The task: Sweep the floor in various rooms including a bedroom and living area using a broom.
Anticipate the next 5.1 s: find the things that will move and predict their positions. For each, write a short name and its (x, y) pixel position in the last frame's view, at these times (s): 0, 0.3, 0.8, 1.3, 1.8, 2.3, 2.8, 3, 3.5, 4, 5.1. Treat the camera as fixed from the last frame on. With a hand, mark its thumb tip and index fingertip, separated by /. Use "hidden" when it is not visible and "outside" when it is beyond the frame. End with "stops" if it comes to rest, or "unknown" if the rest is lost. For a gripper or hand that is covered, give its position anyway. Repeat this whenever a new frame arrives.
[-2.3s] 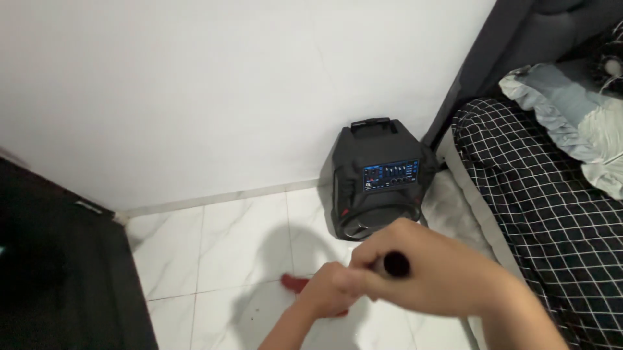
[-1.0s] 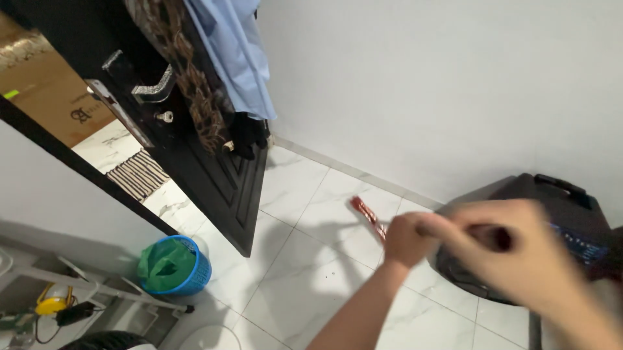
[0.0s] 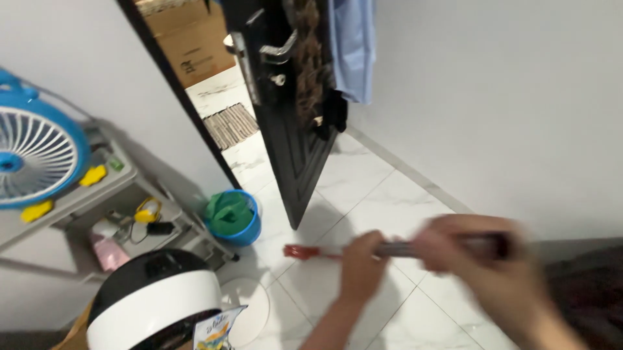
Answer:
red broom with metal handle: (365, 251) (286, 255) (335, 290) (291, 272) (322, 278) (302, 242) (286, 279) (301, 296) (327, 335) (341, 329) (334, 244)
black paneled door: (292, 112) (292, 112) (292, 112) (292, 112) (292, 112) (292, 112) (304, 86) (306, 83) (357, 95) (392, 113) (470, 37)
left hand: (387, 256)/(381, 251) (305, 247)/(309, 241) (355, 268)/(356, 265) (319, 257)/(313, 270) (341, 264)/(337, 273) (309, 229)/(311, 241) (287, 262)/(296, 271) (306, 276)/(313, 283) (327, 316)/(335, 321) (346, 308)/(350, 321) (342, 231)/(343, 240)
right hand: (422, 241)/(419, 254) (282, 255)/(304, 269) (318, 285)/(346, 296) (313, 300)/(338, 308) (296, 250)/(332, 262) (245, 196)/(268, 204) (287, 124)/(252, 109) (263, 118)/(255, 111) (348, 129)/(345, 129) (428, 125)/(417, 120) (472, 153)/(464, 151)

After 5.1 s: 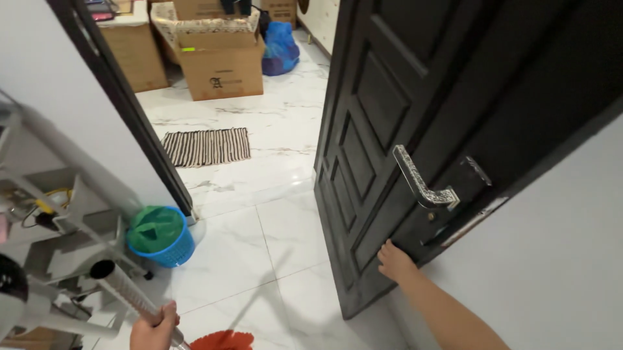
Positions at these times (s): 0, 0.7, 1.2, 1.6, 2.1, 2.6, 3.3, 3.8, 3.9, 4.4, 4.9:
red broom with metal handle: (156, 316) (153, 320) (120, 340) outside outside (146, 320) (194, 322) (187, 300) (184, 309) (203, 236) (233, 177)
black paneled door: (419, 146) (400, 170) (425, 149) stops
left hand: (173, 304)/(176, 315) (170, 310)/(171, 323) (161, 307)/(161, 320) outside outside (204, 282)/(209, 277) (227, 305)/(244, 300) (226, 302)/(232, 292) (224, 284)/(228, 280) (243, 230)/(231, 239) (257, 186)/(258, 184)
right hand: (390, 270)/(386, 264) (378, 279)/(383, 264) (7, 313)/(58, 326) outside outside outside (109, 326)/outside (134, 326)/(169, 348) (115, 300)/(150, 341) (172, 214)/(192, 234) (218, 164)/(233, 172)

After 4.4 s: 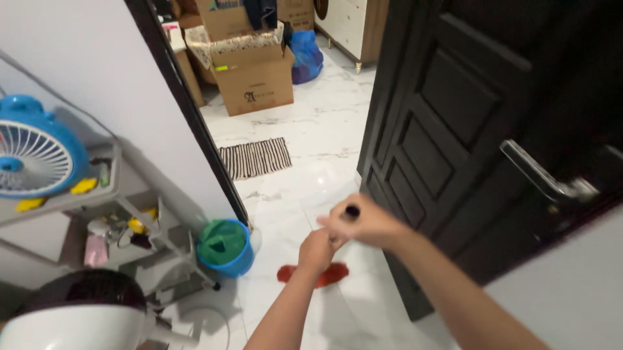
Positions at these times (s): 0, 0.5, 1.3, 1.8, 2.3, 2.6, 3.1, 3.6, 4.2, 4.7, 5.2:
red broom with metal handle: (326, 243) (324, 187) (320, 151) (297, 144) (311, 100) (311, 103) (325, 71) (332, 56) (322, 66) (322, 50) (311, 74)
left hand: (348, 236)/(335, 245) (338, 194)/(338, 191) (333, 163)/(328, 163) (308, 162)/(311, 157) (323, 114)/(317, 123) (329, 123)/(327, 119) (339, 88)/(334, 92) (345, 76)/(340, 80) (335, 86)/(332, 90) (337, 67)/(333, 77) (329, 84)/(326, 91)
right hand: (321, 224)/(338, 241) (324, 175)/(337, 182) (317, 113)/(321, 124) (284, 138)/(294, 141) (298, 54)/(308, 69) (310, 76)/(315, 81) (322, 41)/(328, 47) (330, 15)/(334, 25) (318, 42)/(323, 49) (315, 14)/(319, 22) (307, 52)/(313, 56)

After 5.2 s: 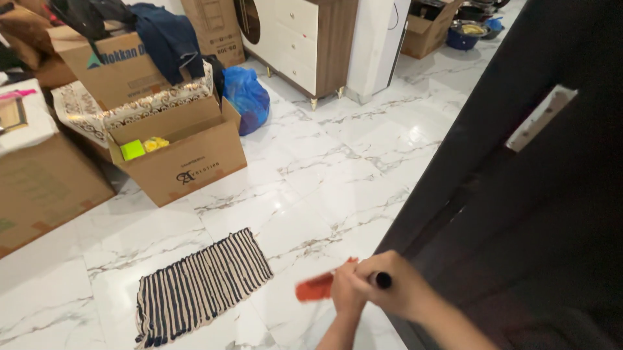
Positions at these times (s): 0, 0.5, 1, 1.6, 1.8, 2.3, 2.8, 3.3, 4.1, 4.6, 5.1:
red broom with metal handle: (346, 282) (324, 260) (182, 330) (262, 245) (308, 204) (332, 170) (259, 212) (299, 194) (278, 194) (261, 162) (173, 164)
left hand: (367, 266)/(360, 274) (349, 247)/(339, 257) (204, 315)/(203, 321) (275, 247)/(273, 249) (321, 210)/(317, 215) (350, 171)/(345, 183) (283, 214)/(278, 225) (328, 198)/(329, 203) (300, 191)/(299, 206) (286, 155)/(285, 162) (204, 169)/(198, 182)
right hand: (353, 284)/(371, 293) (324, 195)/(341, 229) (193, 294)/(209, 309) (256, 199)/(269, 211) (285, 165)/(306, 178) (319, 134)/(335, 142) (260, 152)/(282, 169) (275, 188)/(279, 190) (272, 184)/(278, 181) (213, 133)/(236, 144) (179, 86)/(200, 99)

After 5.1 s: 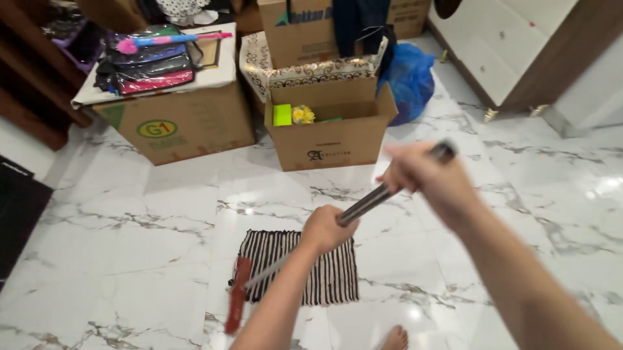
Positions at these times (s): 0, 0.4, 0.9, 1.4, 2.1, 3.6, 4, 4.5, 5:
red broom with metal handle: (331, 226) (433, 179) (469, 129) (345, 88) (379, 121) (420, 111) (452, 103) (440, 122) (455, 120)
left hand: (357, 223)/(344, 233) (441, 193)/(436, 197) (491, 132)/(487, 131) (363, 104)/(356, 111) (397, 140)/(398, 138) (413, 131)/(419, 131) (443, 125)/(451, 125) (433, 143)/(440, 141) (442, 141)/(445, 137)
right hand: (393, 149)/(417, 180) (474, 125)/(480, 143) (445, 86)/(467, 104) (367, 19)/(378, 33) (376, 84)/(377, 95) (398, 54)/(413, 60) (443, 46)/(460, 52) (422, 74)/(442, 76) (444, 68)/(461, 71)

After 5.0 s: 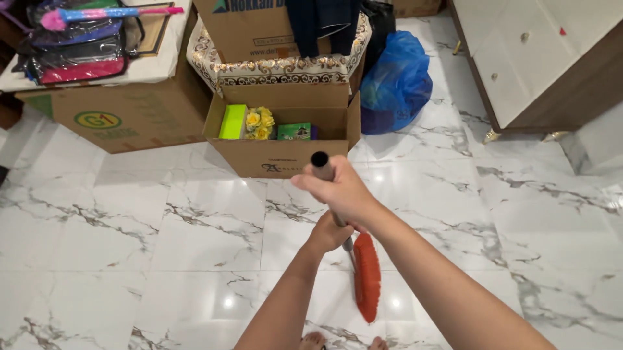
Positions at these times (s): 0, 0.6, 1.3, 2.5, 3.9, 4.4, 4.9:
red broom with metal handle: (343, 228) (349, 236) (43, 209) (164, 283) (224, 139) (94, 42) (90, 100)
left hand: (348, 229)/(356, 222) (357, 226)/(362, 225) (127, 196)/(124, 216) (212, 270)/(220, 243) (260, 138)/(264, 138) (150, 67)/(150, 81) (135, 122)/(133, 119)
right hand: (295, 180)/(322, 190) (300, 184)/(318, 195) outside (88, 278)/(121, 281) (191, 109)/(203, 120) outside (53, 71)/(72, 84)

